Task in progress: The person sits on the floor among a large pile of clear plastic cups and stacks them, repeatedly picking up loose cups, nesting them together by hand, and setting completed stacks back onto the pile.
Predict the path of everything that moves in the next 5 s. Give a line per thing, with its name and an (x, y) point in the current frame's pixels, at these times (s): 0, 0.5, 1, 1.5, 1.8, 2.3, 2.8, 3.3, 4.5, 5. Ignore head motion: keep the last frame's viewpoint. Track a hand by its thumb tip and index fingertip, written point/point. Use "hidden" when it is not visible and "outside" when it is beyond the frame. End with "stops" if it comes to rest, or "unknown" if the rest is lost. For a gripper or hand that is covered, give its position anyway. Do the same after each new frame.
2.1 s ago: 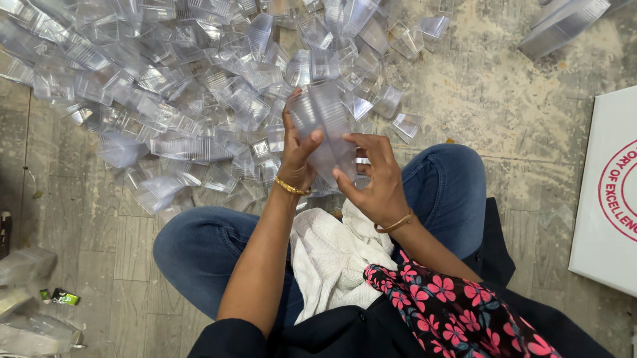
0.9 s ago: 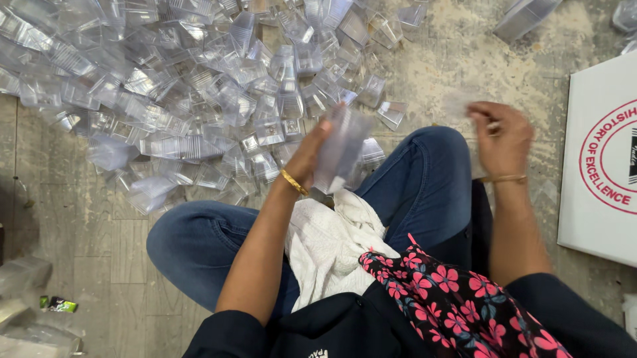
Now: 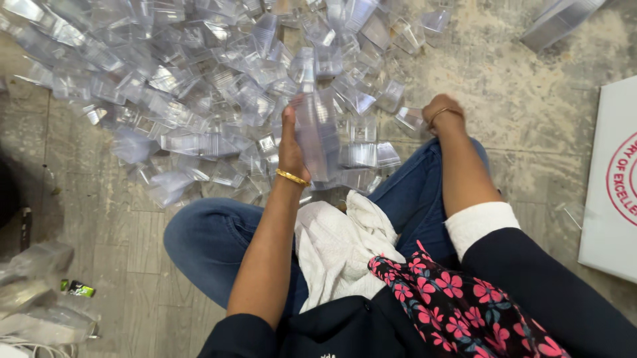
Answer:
stack of clear plastic cups: (317, 137) (337, 147) (342, 151) (527, 70) (576, 4) (564, 4) stops
white cloth: (342, 251) (342, 251) (342, 251) (342, 251) (342, 251) (342, 251) (342, 251) (342, 251) (331, 238) (328, 237)
left hand: (289, 110)/(305, 97) (318, 113)/(338, 107) (321, 118)/(341, 111) (335, 172)/(328, 149) (306, 172)/(294, 149) (184, 191)/(173, 212) (254, 115)/(224, 106) (294, 169)/(282, 157) (191, 238)/(211, 248) (255, 160)/(257, 136)
right hand: (427, 104)/(433, 108) (412, 86)/(408, 80) (362, 167)/(344, 135) (518, 58)/(541, 70) (552, 12)/(586, 29) (448, 94)/(451, 79) (356, 171)/(351, 150) (332, 191)/(334, 176) (336, 164)/(355, 161) (333, 161)/(353, 165)

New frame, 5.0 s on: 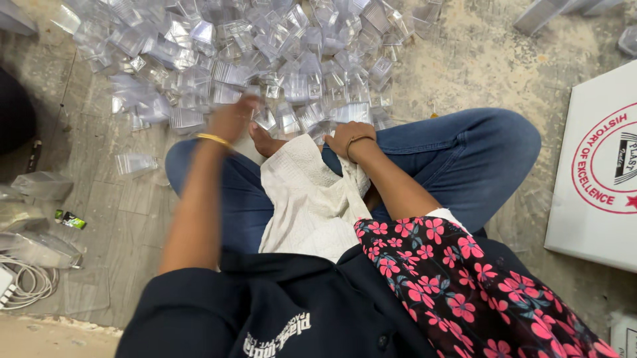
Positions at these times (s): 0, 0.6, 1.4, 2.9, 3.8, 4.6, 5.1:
white cloth: (311, 199) (321, 218) (302, 187) (323, 210) (320, 199) stops
left hand: (253, 122)/(258, 102) (335, 165)/(320, 165) (271, 99)/(278, 87) (316, 183)/(303, 191) (306, 163)/(288, 137) (283, 120)/(281, 107) (313, 129)/(310, 118)
right hand: (325, 138)/(344, 145) (345, 161)/(362, 164) (337, 172)/(347, 169) (351, 170)/(365, 173) (374, 134)/(381, 92) (354, 125)/(351, 119) (356, 109)/(355, 100)

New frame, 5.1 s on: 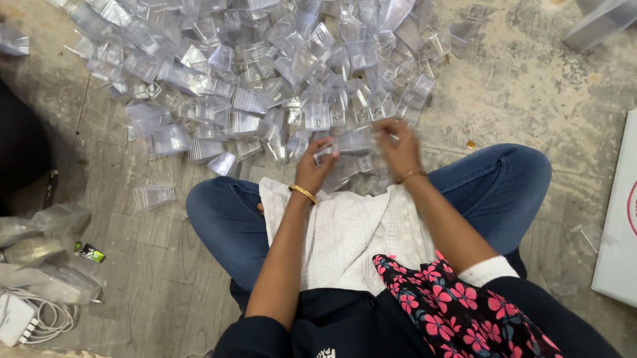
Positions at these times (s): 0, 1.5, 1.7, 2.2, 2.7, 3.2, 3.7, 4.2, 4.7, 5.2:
stack of clear plastic cups: (325, 154) (342, 187) (333, 169) (325, 163) (335, 160) (339, 161) (328, 155) (334, 157) (334, 170) (328, 164)
left hand: (336, 153)/(332, 139) (343, 172)/(347, 142) (327, 149)/(333, 134) (324, 147)/(325, 141) (330, 154)/(334, 137) (335, 155)/(337, 134) (325, 146)/(326, 129) (327, 146)/(329, 130) (332, 149)/(336, 146) (324, 141)/(328, 139)
right hand: (382, 131)/(382, 122) (351, 195)/(338, 160) (347, 160)/(341, 132) (372, 80)/(369, 75) (414, 116)/(416, 110) (387, 126)/(382, 120) (371, 146)/(377, 145) (390, 138)/(390, 135) (385, 136)/(381, 127) (380, 138)/(382, 135)

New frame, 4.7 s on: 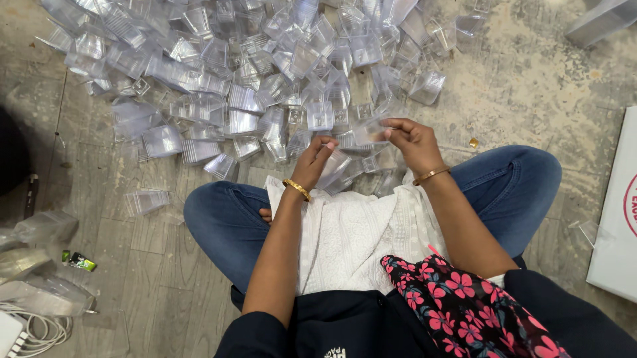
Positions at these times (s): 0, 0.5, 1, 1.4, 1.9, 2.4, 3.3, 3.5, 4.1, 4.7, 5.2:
small clear plastic cup: hidden hidden hidden hidden hidden (363, 125) (361, 131) (357, 141) (456, 108) (459, 118) (459, 118)
left hand: (331, 147)/(335, 142) (323, 138)/(327, 135) (335, 142)/(341, 146) (336, 145)/(344, 147) (330, 148)/(343, 133) (324, 145)/(345, 126) (329, 145)/(343, 135) (334, 146)/(346, 144) (323, 138)/(338, 138) (331, 143)/(345, 148) (334, 145)/(347, 153)
right hand: (386, 133)/(382, 124) (379, 134)/(381, 130) (387, 136)/(388, 129) (371, 154)/(367, 145) (369, 150)/(363, 145) (387, 126)/(380, 116) (382, 134)/(376, 127) (375, 137)/(372, 131) (451, 102)/(447, 97) (381, 160)/(383, 106) (371, 166)/(367, 131)

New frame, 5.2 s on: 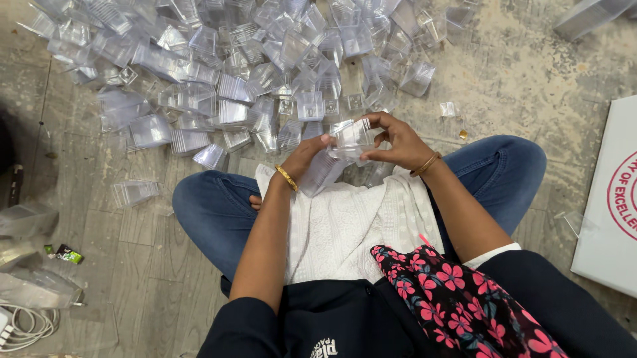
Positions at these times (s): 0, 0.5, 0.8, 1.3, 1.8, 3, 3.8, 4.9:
small clear plastic cup: (356, 139) (370, 125) (375, 122) (502, 94) (479, 103) hidden hidden hidden
left hand: (325, 137)/(339, 145) (321, 133)/(339, 144) (320, 133)/(338, 142) (311, 131)/(328, 137) (314, 132)/(329, 136) (332, 146)/(338, 146) (316, 138)/(320, 122) (326, 139)/(332, 119)
right hand: (362, 158)/(358, 122) (376, 141)/(372, 114) (381, 134)/(377, 113) (486, 91)/(510, 88) (463, 94)/(479, 86) (353, 145)/(347, 140) (361, 117)/(349, 95) (351, 149)/(347, 132)

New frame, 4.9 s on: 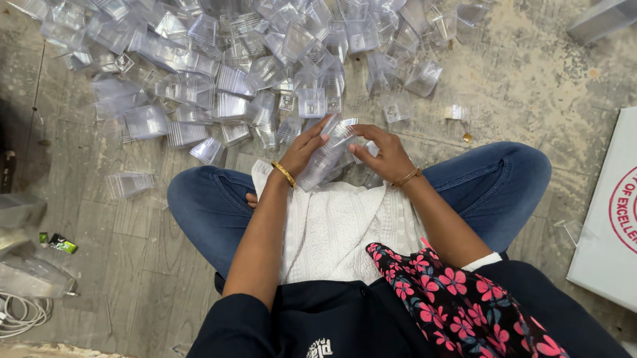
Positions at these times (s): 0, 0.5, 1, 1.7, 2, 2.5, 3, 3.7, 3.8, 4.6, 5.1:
stack of clear plastic cups: (324, 157) (312, 152) (320, 160) (323, 165) (317, 152) (317, 133) (305, 143) (310, 124) (308, 123) (309, 125) (312, 127)
left hand: (326, 136)/(333, 115) (300, 117)/(313, 121) (317, 127)/(331, 125) (318, 131)/(334, 131) (297, 118)/(318, 111) (277, 113)/(286, 94) (265, 115)/(295, 103) (305, 130)/(280, 88) stops
right hand: (351, 148)/(349, 131) (352, 130)/(359, 122) (381, 114)/(378, 110) (356, 142)/(354, 136) (368, 123)/(371, 105) (321, 173)/(331, 134) (307, 190)/(312, 129) (328, 168)/(328, 131) (328, 170)/(327, 133) (322, 158)/(330, 125) (338, 169)/(339, 138)

